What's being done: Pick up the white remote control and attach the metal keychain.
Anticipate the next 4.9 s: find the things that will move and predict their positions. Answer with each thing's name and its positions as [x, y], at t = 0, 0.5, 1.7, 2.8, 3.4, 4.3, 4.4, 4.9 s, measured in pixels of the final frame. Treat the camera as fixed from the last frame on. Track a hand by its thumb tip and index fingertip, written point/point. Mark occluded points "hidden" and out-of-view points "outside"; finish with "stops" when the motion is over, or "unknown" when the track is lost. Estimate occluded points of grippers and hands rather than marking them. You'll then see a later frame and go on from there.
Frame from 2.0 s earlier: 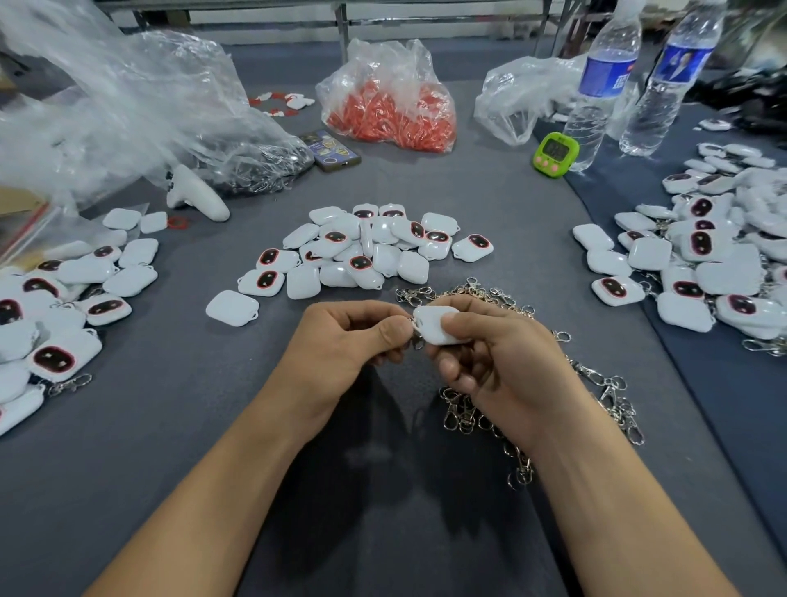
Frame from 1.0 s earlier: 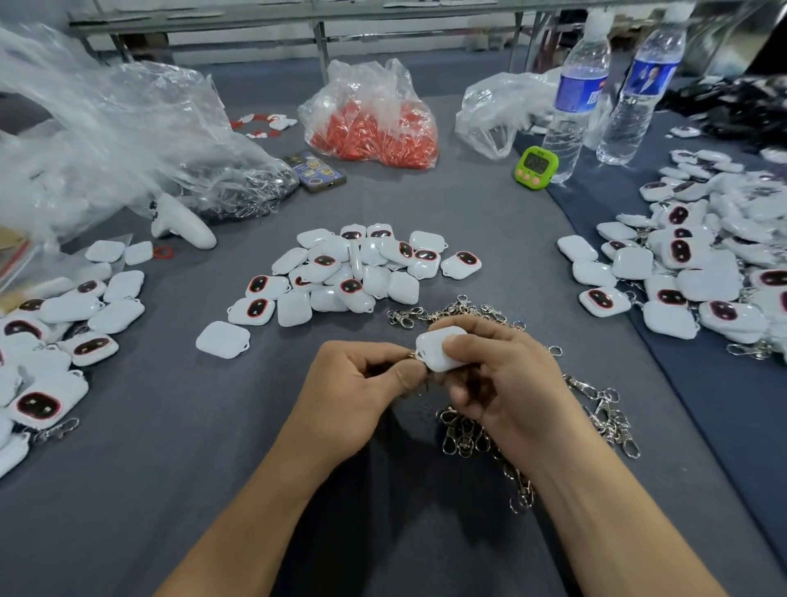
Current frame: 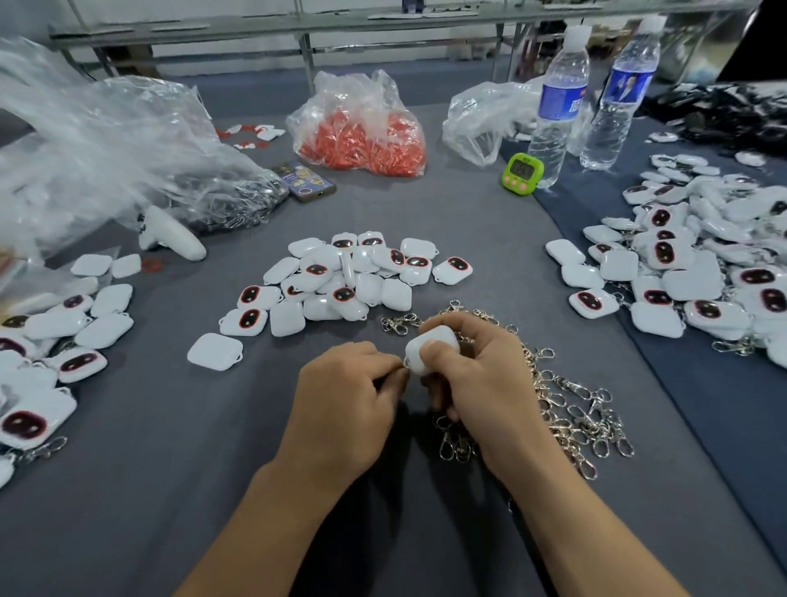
metal keychain clasp: [405, 364] [406, 388] [405, 348] hidden hidden hidden hidden hidden
white remote control: [453, 270] [453, 270] [453, 270] [453, 270] [426, 314] [417, 341] [410, 345] [405, 352]
metal keychain clasp: hidden hidden hidden [460, 405] [367, 350] [369, 352] [367, 361] [366, 361]
left hand: [401, 368]/[403, 383] [408, 362]/[416, 373] [404, 353]/[396, 346] [465, 413]/[462, 391] [373, 360]/[376, 327] [361, 365]/[368, 350] [357, 361]/[370, 347] [364, 360]/[366, 357]
right hand: [427, 349]/[418, 336] [429, 344]/[416, 335] [428, 356]/[424, 337] [457, 321]/[432, 290] [434, 328]/[426, 304] [386, 354]/[396, 337] [377, 360]/[387, 341] [378, 362]/[393, 358]

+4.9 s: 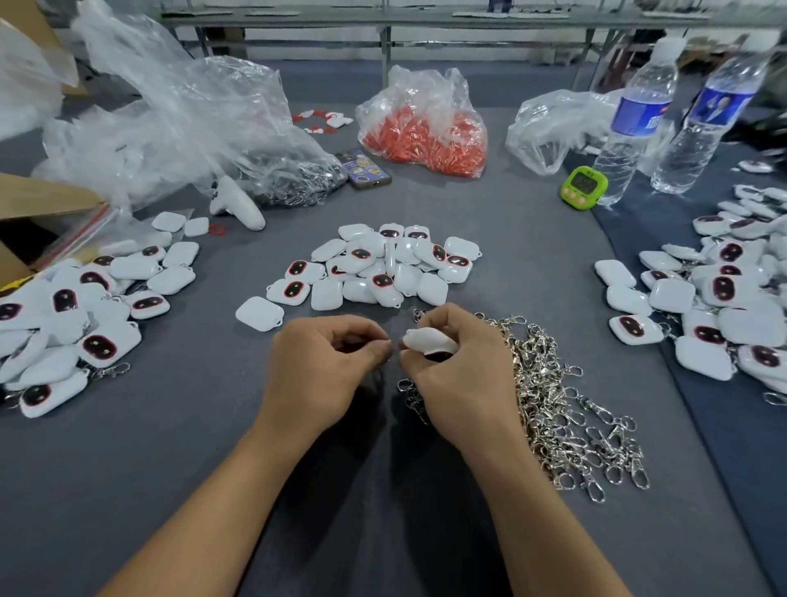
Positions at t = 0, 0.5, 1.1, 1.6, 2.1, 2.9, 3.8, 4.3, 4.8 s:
white remote control: [430, 342] [438, 338] [439, 329] [447, 337] [434, 345] [434, 340] [409, 339] [411, 347] [413, 350]
metal keychain clasp: [392, 345] [412, 347] [404, 346] [376, 355] [407, 348] [401, 352] [383, 347] [389, 350] [396, 353]
left hand: [390, 344]/[392, 340] [402, 353]/[419, 335] [395, 336]/[404, 331] [371, 325]/[379, 322] [399, 345]/[410, 341] [394, 356]/[402, 346] [384, 361]/[380, 362] [390, 362]/[394, 360] [396, 358]/[387, 363]
right hand: [404, 347]/[417, 346] [418, 347]/[425, 344] [408, 330]/[410, 337] [413, 348]/[414, 356] [412, 353]/[405, 353] [410, 345]/[403, 351] [408, 342]/[402, 332] [411, 349]/[405, 333] [410, 357]/[406, 343]

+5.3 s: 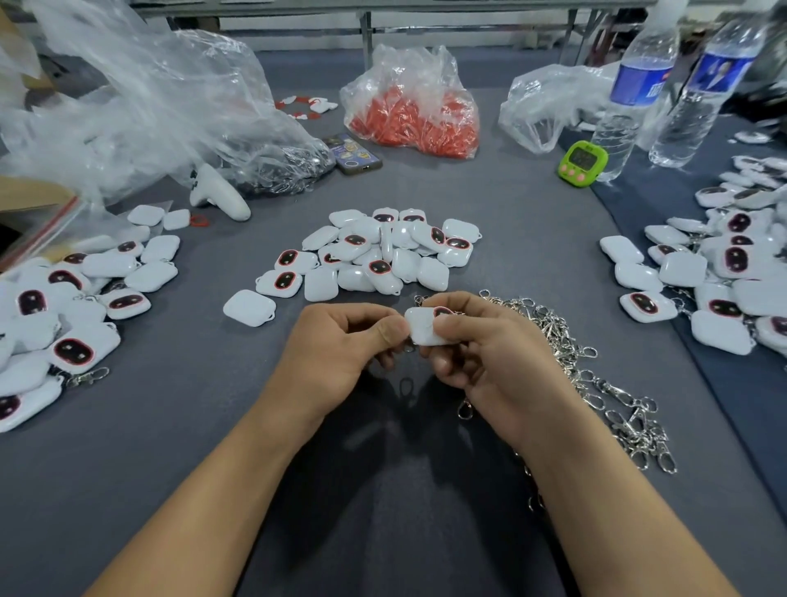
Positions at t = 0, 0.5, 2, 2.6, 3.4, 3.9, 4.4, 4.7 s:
white remote control: [432, 325] [431, 325] [453, 309] [438, 316] [430, 348] [424, 371] [427, 374] [432, 374]
metal keychain clasp: [408, 346] [412, 345] [423, 321] [411, 316] [415, 328] [410, 337] stops
left hand: [413, 321]/[413, 324] [412, 330]/[410, 327] [422, 325]/[435, 320] [397, 315]/[405, 303] [404, 314]/[420, 340] [410, 311]/[411, 347] [406, 327]/[424, 310] [407, 335]/[413, 323]
right hand: [428, 331]/[420, 314] [429, 329]/[421, 309] [458, 303]/[446, 282] [444, 305]/[429, 307] [422, 338]/[414, 319] [411, 339]/[414, 342] [411, 327]/[422, 309] [408, 328]/[421, 291]

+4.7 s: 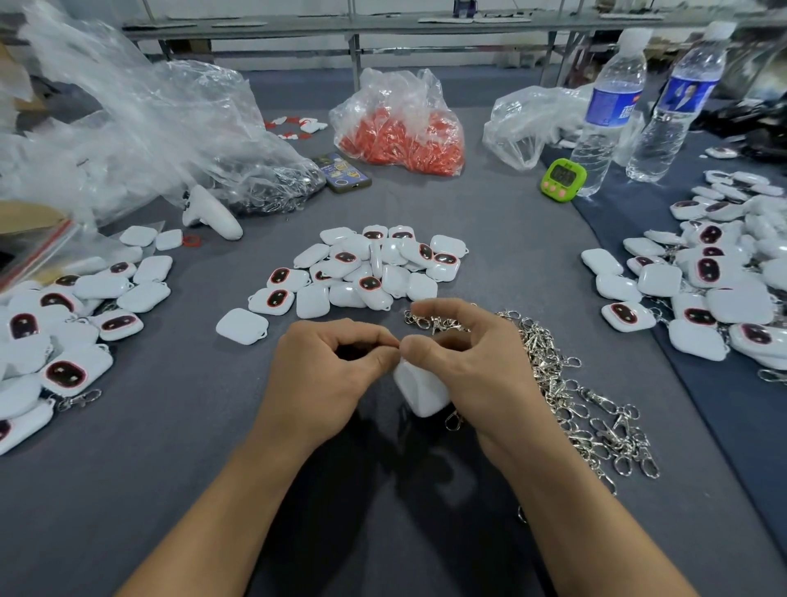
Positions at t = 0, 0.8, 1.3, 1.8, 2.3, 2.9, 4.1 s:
white remote control: [422, 386] [431, 339] [440, 336] [698, 187] [653, 217] stops
metal keychain clasp: [400, 350] [399, 369] [411, 344] hidden hidden hidden hidden
white remote control: [422, 288] [422, 288] [422, 288] [422, 288] [422, 288] [436, 339] hidden
metal keychain clasp: [454, 421] [454, 421] [454, 421] [454, 421] [421, 372] hidden [394, 348]
left hand: [397, 349]/[402, 337] [407, 353]/[408, 358] [402, 343]/[406, 344] [430, 377]/[430, 349] [412, 370]/[417, 365] [370, 340]/[375, 334] [384, 328]/[394, 328]
right hand: [398, 343]/[410, 307] [410, 344]/[412, 326] [426, 322]/[420, 318] [534, 275]/[526, 254] [444, 324]/[441, 271] [428, 344]/[420, 342] [415, 352]/[403, 350]

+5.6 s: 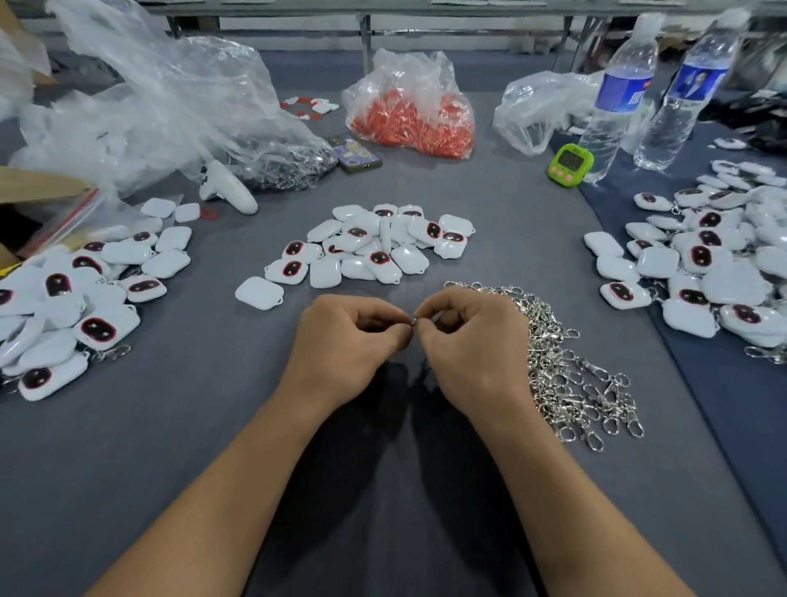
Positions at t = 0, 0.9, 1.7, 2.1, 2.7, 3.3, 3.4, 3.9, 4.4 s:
white remote control: hidden hidden hidden [436, 324] [430, 305] [431, 321] [431, 323] [428, 328] [448, 315]
metal keychain clasp: [413, 322] [409, 345] [403, 322] [404, 323] [406, 325] [405, 331] [407, 334] [414, 327] [422, 319]
left hand: [409, 330]/[416, 322] [402, 346]/[412, 335] [398, 334]/[402, 340] [398, 326]/[392, 324] [406, 330]/[398, 329] [405, 333]/[407, 325] [406, 334]/[405, 326] [412, 334]/[404, 336] [416, 308]/[424, 292]
right hand: [418, 323]/[417, 323] [415, 332]/[404, 330] [411, 319]/[405, 316] [433, 330]/[428, 291] [421, 313]/[415, 271] [425, 324]/[415, 312] [423, 324]/[413, 313] [419, 325]/[409, 325] [446, 321]/[430, 305]

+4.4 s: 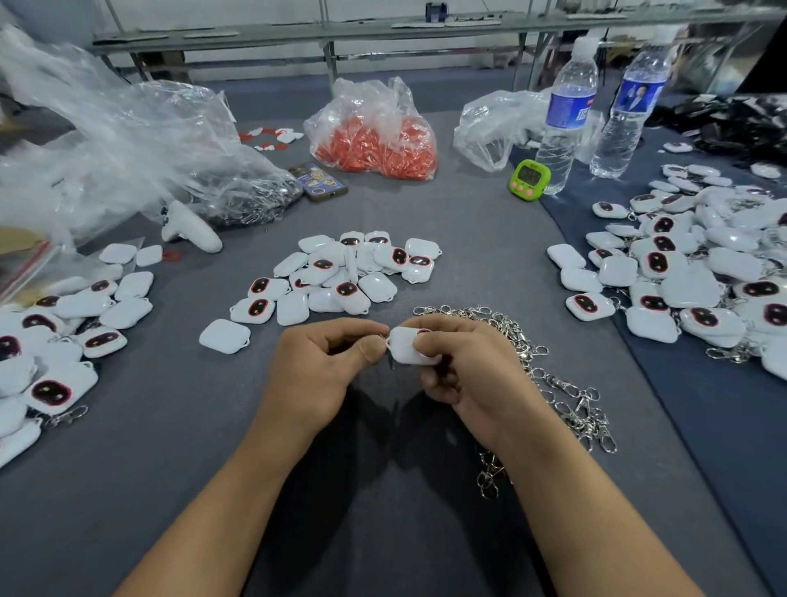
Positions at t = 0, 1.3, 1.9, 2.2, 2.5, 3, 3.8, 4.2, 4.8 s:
white remote control: [414, 346] [396, 343] [394, 341] [400, 332] [405, 339] [410, 335] [627, 269] stops
left hand: [383, 341]/[388, 325] [383, 347]/[393, 345] [377, 352]/[366, 379] [391, 340]/[405, 342] [388, 348]/[379, 373] [400, 339]/[404, 360] [387, 345]/[385, 336] [390, 349]/[395, 336] [353, 338]/[365, 328]
right hand: [414, 350]/[397, 337] [408, 341]/[391, 329] [406, 340]/[391, 331] [414, 332]/[399, 321] [413, 337]/[399, 325] [420, 337]/[403, 326] [442, 327]/[454, 288] [425, 340]/[425, 335] [396, 311]/[369, 298]

